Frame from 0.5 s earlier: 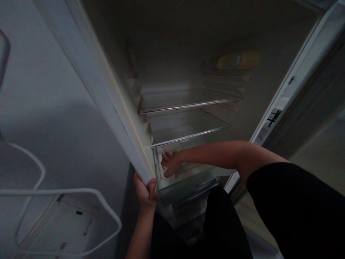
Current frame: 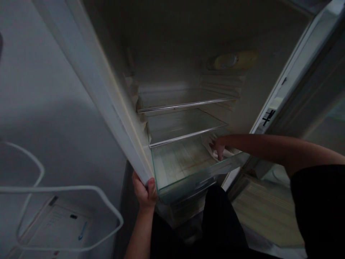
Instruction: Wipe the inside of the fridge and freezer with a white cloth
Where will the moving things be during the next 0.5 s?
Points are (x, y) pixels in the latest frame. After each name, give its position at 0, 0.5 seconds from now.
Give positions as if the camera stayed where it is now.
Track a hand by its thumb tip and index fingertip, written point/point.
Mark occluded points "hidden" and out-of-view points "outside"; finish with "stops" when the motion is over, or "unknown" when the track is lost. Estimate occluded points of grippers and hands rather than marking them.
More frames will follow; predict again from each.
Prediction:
white cloth: (164, 170) (168, 180)

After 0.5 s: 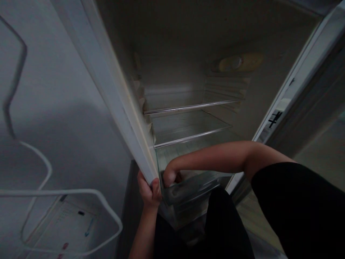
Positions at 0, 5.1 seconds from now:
white cloth: (171, 181) (250, 160)
clear greenish crisper drawer: (194, 167) (188, 161)
left hand: (156, 179)/(144, 168) (208, 184)/(213, 174)
right hand: (169, 191)/(174, 188) (263, 160)/(263, 180)

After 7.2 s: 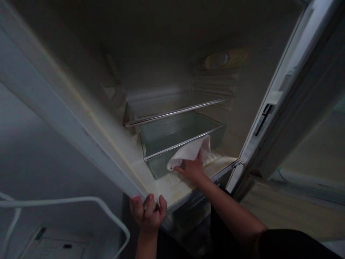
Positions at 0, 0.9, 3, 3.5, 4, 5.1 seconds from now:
white cloth: (189, 153) (166, 186) (239, 194) hidden outside outside
right hand: (175, 166)/(182, 156) (165, 206)/(163, 185) (240, 180)/(230, 177) outside outside/(330, 97) outside

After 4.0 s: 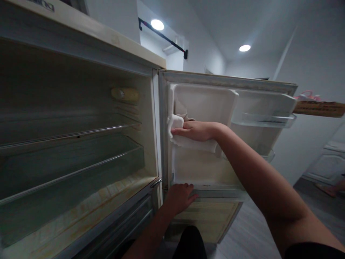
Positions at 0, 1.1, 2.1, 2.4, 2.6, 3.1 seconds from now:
white cloth: (183, 132) (191, 131) (184, 132) (186, 110) (172, 102) (197, 109)
left hand: (197, 196)/(192, 189) (196, 196)/(194, 189) (194, 201)/(194, 191) (193, 202)/(192, 192) (191, 203)/(192, 194) (189, 206)/(189, 197)
right hand: (171, 129)/(176, 131) (192, 145)/(196, 138) (184, 143)/(195, 144) (181, 102)/(177, 116) (162, 114)/(168, 95) (209, 124)/(191, 108)

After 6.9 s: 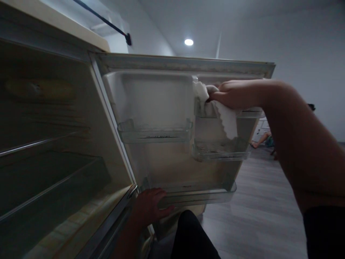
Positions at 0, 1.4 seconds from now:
white cloth: (216, 105) (205, 146)
right hand: (209, 95)/(221, 109) (208, 157)/(198, 154)

